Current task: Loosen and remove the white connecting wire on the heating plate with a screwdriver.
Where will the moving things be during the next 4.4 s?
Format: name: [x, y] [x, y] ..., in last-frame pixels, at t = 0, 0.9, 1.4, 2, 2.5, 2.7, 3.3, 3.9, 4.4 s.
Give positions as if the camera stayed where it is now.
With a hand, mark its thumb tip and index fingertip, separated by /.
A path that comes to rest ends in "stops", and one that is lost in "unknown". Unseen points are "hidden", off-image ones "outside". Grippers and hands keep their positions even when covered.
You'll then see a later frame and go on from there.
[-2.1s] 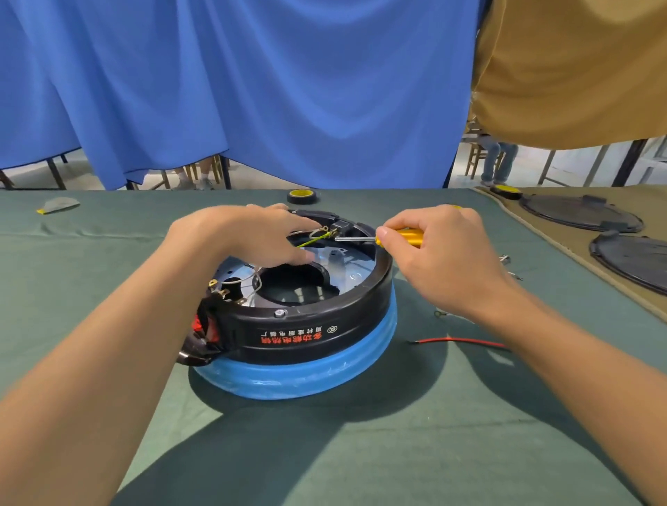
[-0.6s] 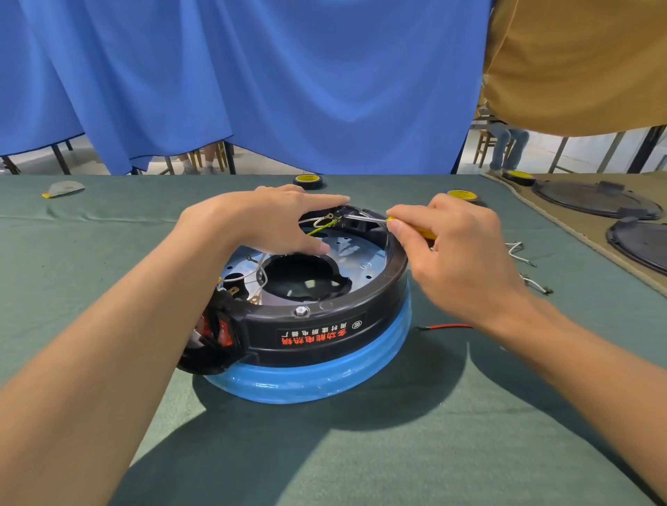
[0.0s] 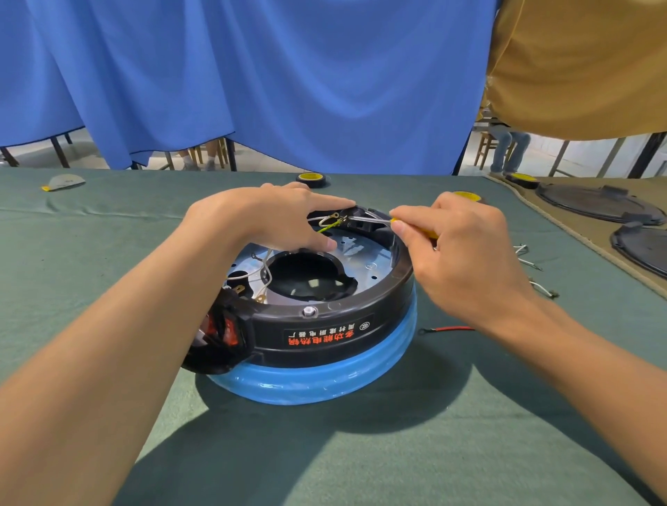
black and blue electric cooker base: [311, 311] [302, 305] [297, 305] [297, 305] [300, 304] [300, 304] [302, 306] [304, 307] [300, 302]
left hand: [343, 239]/[357, 195] [349, 259]/[357, 199] stops
right hand: [399, 216]/[400, 228] [405, 213]/[406, 229] [407, 212]/[419, 244] [412, 207]/[408, 219] [397, 208]/[408, 224] [390, 217]/[401, 237] [401, 215]/[409, 242] [399, 213]/[397, 232] [404, 214]/[408, 236]

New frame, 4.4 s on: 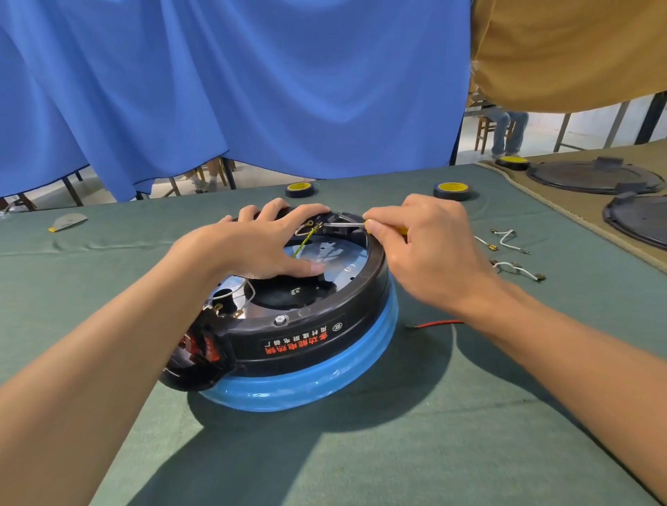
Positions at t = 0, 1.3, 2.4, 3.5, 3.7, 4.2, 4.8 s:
right hand: [374, 217]/[382, 238] [380, 215]/[384, 228] [362, 214]/[373, 221] [377, 206]/[370, 216] [378, 209]/[384, 223] [380, 207]/[388, 221] [375, 212]/[369, 223]

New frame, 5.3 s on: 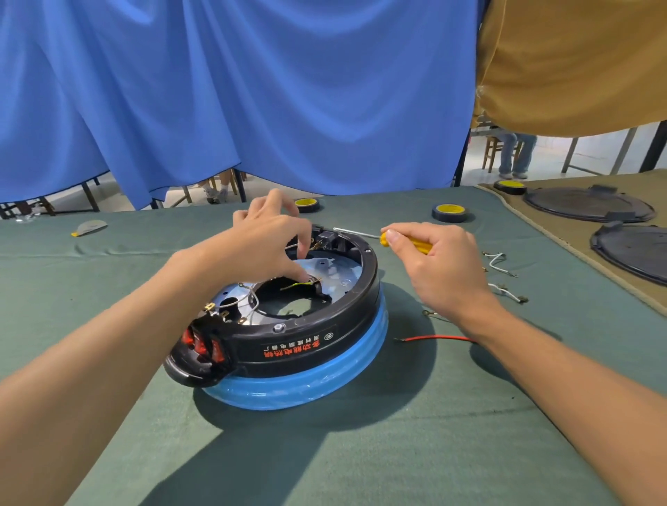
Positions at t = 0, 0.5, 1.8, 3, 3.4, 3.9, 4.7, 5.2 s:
yellow-handled screwdriver: [390, 240] [399, 238] [500, 180] [375, 247] [361, 252] [353, 228] [357, 220] [333, 225]
black and blue electric cooker base: [283, 319] [283, 319] [283, 319] [284, 331] [280, 317] [281, 289] [281, 289] [275, 287]
yellow-green wire: [296, 284] [312, 282] [522, 364] [426, 359] stops
left hand: [317, 273]/[306, 250] [314, 288]/[304, 282] [486, 347]/[482, 345] [294, 247]/[298, 230] [254, 241]/[241, 250] [230, 222]/[211, 221] [226, 229]/[229, 234] [231, 229]/[218, 248]
right hand: [390, 228]/[381, 238] [398, 225]/[390, 231] [499, 166]/[497, 184] [368, 234]/[366, 247] [357, 238]/[352, 256] [358, 218]/[348, 234] [351, 208]/[349, 216] [328, 219]/[329, 220]

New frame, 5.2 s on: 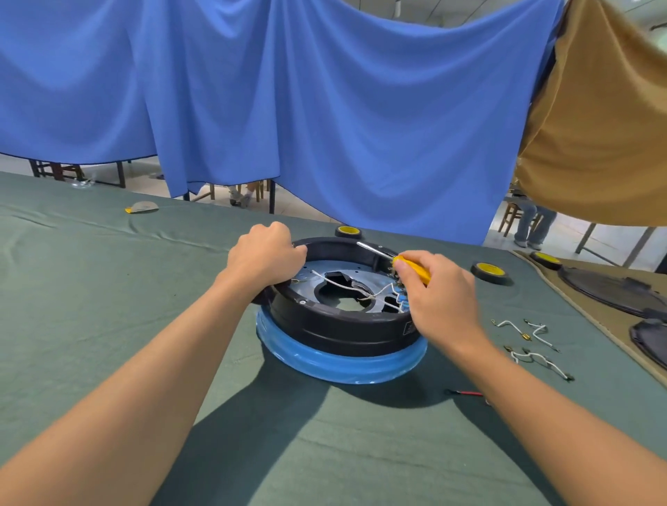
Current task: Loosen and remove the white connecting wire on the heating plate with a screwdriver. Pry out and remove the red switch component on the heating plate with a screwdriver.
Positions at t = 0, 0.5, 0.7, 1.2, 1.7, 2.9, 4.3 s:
yellow-handled screwdriver: [402, 264] [347, 304] [342, 301] [330, 297] [332, 285] [440, 271] [599, 219]
black and blue electric cooker base: [341, 310] [337, 308] [334, 307] [332, 307] [344, 295] [353, 314] [353, 314]
branched white connecting wire: [356, 290] [356, 290] [356, 290] [356, 290] [356, 290] [389, 290] outside
left hand: [298, 244]/[281, 259] [309, 245]/[308, 245] [301, 249]/[305, 252] [285, 253]/[306, 248] [286, 254]/[305, 247] [371, 287]/[363, 285] [495, 358]/[516, 354]
right hand: [401, 257]/[397, 258] [334, 300]/[341, 318] [332, 294]/[348, 322] [320, 296]/[339, 321] [315, 309]/[328, 329] [445, 256]/[461, 294] [605, 204]/[596, 229]

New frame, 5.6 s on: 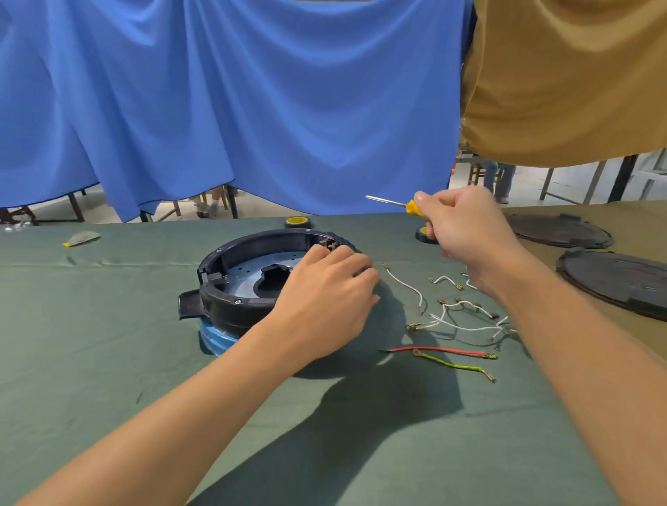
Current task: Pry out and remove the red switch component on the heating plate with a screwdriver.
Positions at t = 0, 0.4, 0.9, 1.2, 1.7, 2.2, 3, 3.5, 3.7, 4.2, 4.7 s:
yellow-handled screwdriver: [414, 208] [381, 235] [362, 247] [362, 253] [366, 245] [341, 259] [353, 247] [344, 258] [349, 253] [346, 310] [339, 291]
black and blue electric cooker base: [271, 293] [274, 284] [277, 285] [270, 281] [269, 290] [277, 291] [276, 285] stops
black plastic socket piece: hidden hidden hidden hidden hidden hidden hidden [257, 290] [257, 290] [257, 290] [285, 265]
left hand: [379, 292]/[371, 283] [336, 290]/[325, 282] [294, 302]/[308, 293] [327, 273]/[312, 277] [343, 273]/[327, 280] [293, 249]/[280, 278] [252, 244]/[258, 269] [263, 258]/[237, 298] [272, 254]/[243, 308] [273, 257]/[260, 296] [293, 275]/[277, 286]
right hand: [416, 192]/[422, 229] [379, 229]/[380, 249] [367, 244]/[353, 254] [368, 251]/[354, 258] [370, 242]/[360, 251] [341, 255]/[336, 287] [355, 244]/[340, 257] [345, 256]/[332, 270] [353, 249]/[342, 264] [347, 305]/[336, 323] [341, 289]/[334, 311]

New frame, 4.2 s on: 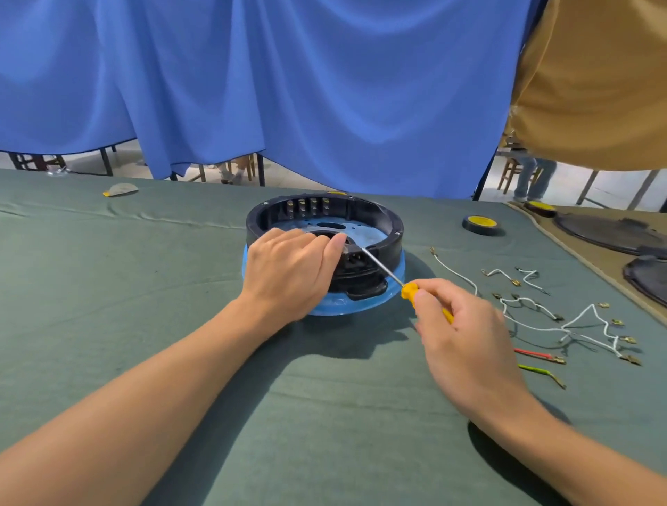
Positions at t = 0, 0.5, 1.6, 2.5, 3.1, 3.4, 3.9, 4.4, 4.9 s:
yellow-handled screwdriver: [411, 291] [406, 270] [424, 277] [527, 230] [514, 236] [502, 242] [489, 252] [437, 212] [389, 217]
black and blue electric cooker base: [326, 255] [327, 254] [328, 253] [328, 253] [328, 253] [328, 253] [328, 253] [325, 247] [298, 238]
black plastic socket piece: [354, 259] [366, 230] hidden [441, 286] [442, 302] [446, 303] [451, 303] [440, 311] [440, 311]
left hand: [330, 226]/[311, 266] [350, 248]/[326, 259] [349, 241]/[326, 252] [442, 290]/[440, 272] [433, 297]/[431, 295] [441, 298]/[434, 294] [450, 295]/[431, 294] [384, 250]/[361, 248] [349, 211]/[311, 243]
right hand: [413, 286]/[398, 304] [410, 268]/[396, 291] [429, 274]/[409, 279] [535, 231]/[512, 227] [522, 235]/[501, 233] [510, 242]/[488, 241] [501, 254]/[481, 249] [443, 209]/[426, 211] [394, 212]/[382, 222]

